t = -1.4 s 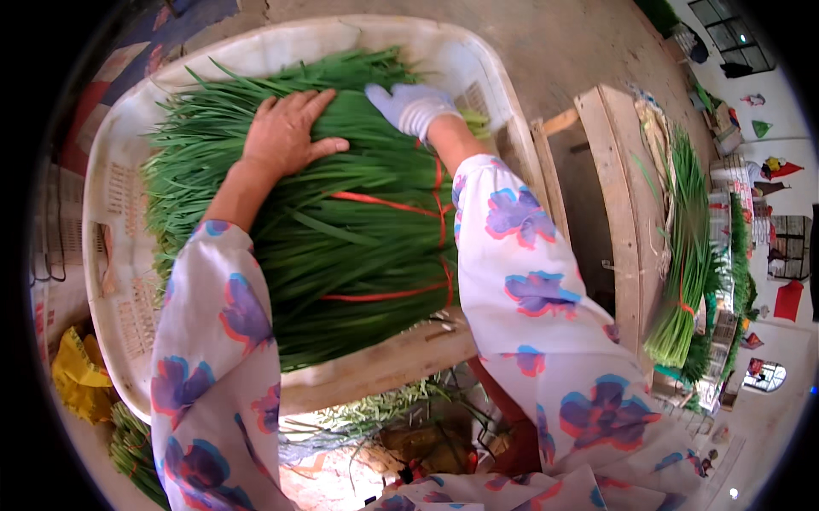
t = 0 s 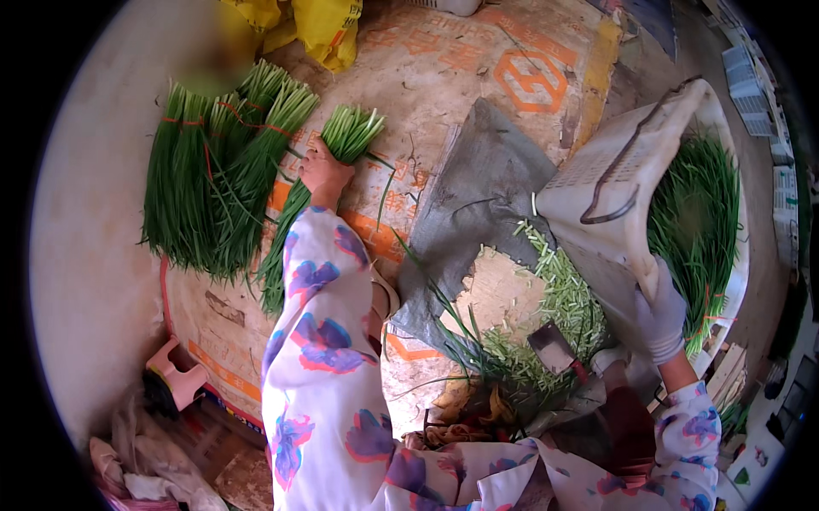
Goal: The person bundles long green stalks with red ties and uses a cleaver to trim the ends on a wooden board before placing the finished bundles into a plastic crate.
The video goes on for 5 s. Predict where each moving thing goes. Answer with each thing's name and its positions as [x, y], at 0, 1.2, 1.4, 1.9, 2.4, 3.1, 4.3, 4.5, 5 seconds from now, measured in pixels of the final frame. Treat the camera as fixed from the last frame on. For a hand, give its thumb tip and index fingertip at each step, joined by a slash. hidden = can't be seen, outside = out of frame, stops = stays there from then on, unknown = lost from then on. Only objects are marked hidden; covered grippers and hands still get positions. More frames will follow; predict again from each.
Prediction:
tied bundle of green stalks: [311, 185] [541, 393] [477, 356] [429, 319] [436, 330] [434, 328] [431, 333] [423, 337] [425, 337]
cleaver with red handle: [557, 351] [557, 351] [557, 351] [553, 347] [541, 350] [562, 347] [564, 311] [543, 296] [543, 297]
left hand: [354, 170]/[315, 140] [565, 427]/[548, 329] [508, 360]/[487, 305] [456, 337]/[474, 279] [474, 340]/[487, 291] [472, 334]/[487, 284] [481, 339]/[485, 293] [476, 341]/[476, 296] [477, 341]/[475, 294]
right hand: [643, 291]/[657, 256] [503, 407]/[566, 361] [435, 387]/[488, 353] [562, 375]/[575, 360] [554, 373]/[557, 365] [548, 346]/[557, 325] [536, 273]/[534, 278] [543, 290]/[569, 278] [550, 290]/[548, 291]

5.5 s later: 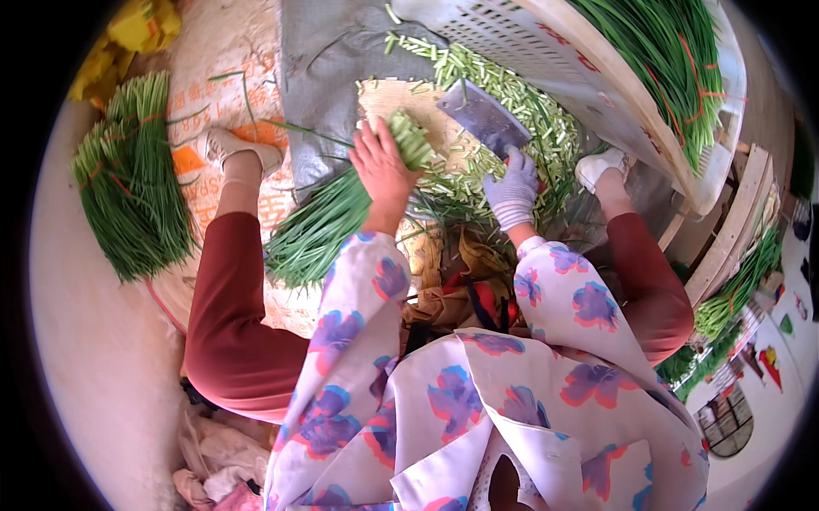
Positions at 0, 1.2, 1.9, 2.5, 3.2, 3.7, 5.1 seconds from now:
tied bundle of green stalks: [352, 198] [347, 186] [344, 184] [351, 182] [362, 173] [365, 174] [274, 312]
cleaver with red handle: [488, 123] [464, 109] [433, 149] [424, 134] [435, 132] [406, 116] [488, 145]
left hand: [417, 168]/[377, 118] [412, 169]/[378, 123] [405, 164]/[381, 131] [408, 162]/[382, 129] [403, 161]/[379, 126] [406, 165]/[378, 127] [274, 393]/[184, 360]
right hand: [491, 176]/[509, 148] [469, 150]/[478, 151] [463, 192]/[466, 191] [450, 175]/[447, 176] [447, 177]/[448, 176] [423, 160]/[422, 158] [252, 265]/[220, 273]

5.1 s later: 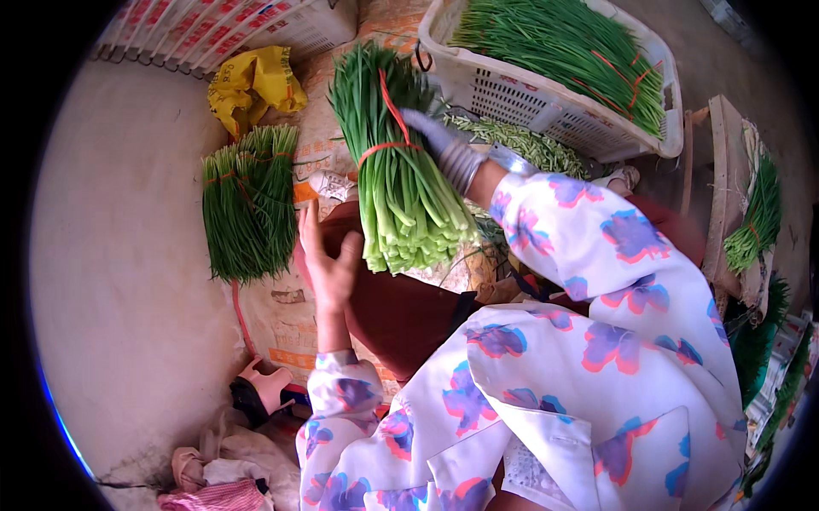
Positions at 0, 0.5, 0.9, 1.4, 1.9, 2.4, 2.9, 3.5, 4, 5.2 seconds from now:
tied bundle of green stalks: [390, 153] [319, 142] [315, 152] [314, 152] [314, 157] [329, 151] [338, 144] [339, 143] [348, 145] [321, 155]
left hand: [362, 234]/[314, 200] [277, 161]/[326, 104] [276, 174]/[312, 117] [275, 165]/[305, 118] [295, 147]/[326, 119] [310, 135]/[343, 111] [308, 138]/[336, 115] [316, 140]/[337, 121] [324, 135]/[348, 120] [281, 161]/[305, 129]
right hand: [397, 112]/[376, 131] [361, 197]/[364, 102] [458, 204]/[445, 171] [423, 253]/[429, 242] [377, 204]/[351, 184] [391, 181]/[377, 169] [414, 185]/[408, 179] [416, 209]/[377, 188] [450, 172]/[451, 127] [513, 227]/[511, 214]

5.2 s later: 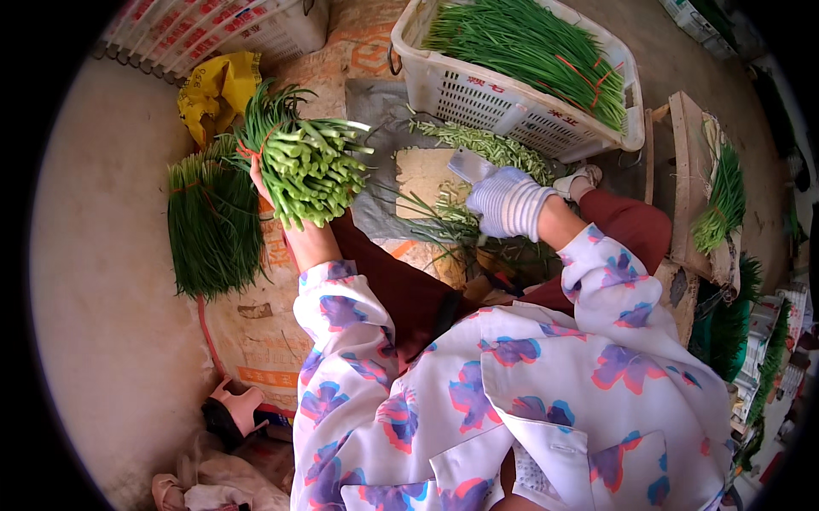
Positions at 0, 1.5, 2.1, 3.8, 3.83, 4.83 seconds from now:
tied bundle of green stalks: [292, 153] [274, 164] [279, 155] [415, 136] [416, 134] [611, 3]
left hand: [251, 160]/[278, 127] [235, 190]/[260, 120] [242, 180]/[270, 114] [449, 179]/[433, 159] [450, 179]/[433, 159] [610, 26]/[587, 11]
right hand: [485, 220]/[482, 209] [420, 310]/[388, 263] [371, 221]/[356, 203] [436, 190]/[441, 121] [436, 189]/[440, 123] [610, 6]/outside

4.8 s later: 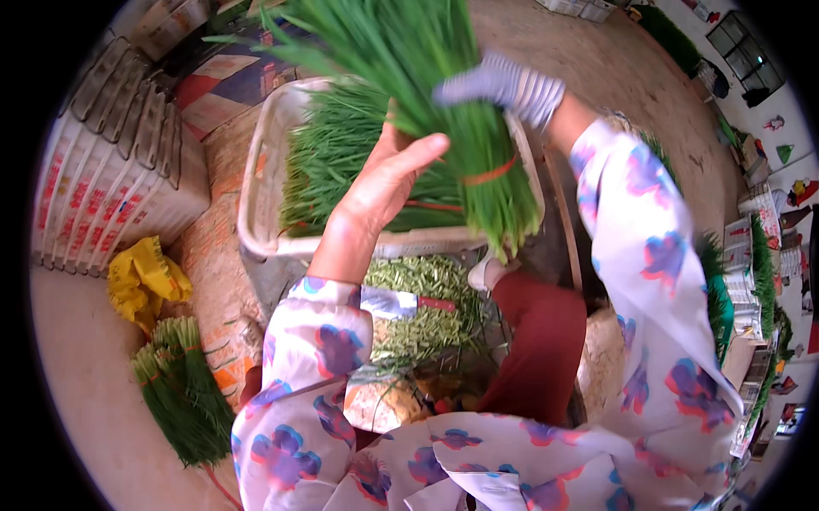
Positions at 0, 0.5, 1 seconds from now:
tied bundle of green stalks: [369, 128] [411, 126] [403, 145]
tied bundle of green stalks: [435, 89] [422, 47] [402, 103]
left hand: [436, 145]/[413, 111] [465, 120]/[454, 121] [456, 134]/[452, 126]
right hand: [432, 102]/[415, 68] [423, 46]/[412, 8] [413, 110]/[398, 82]

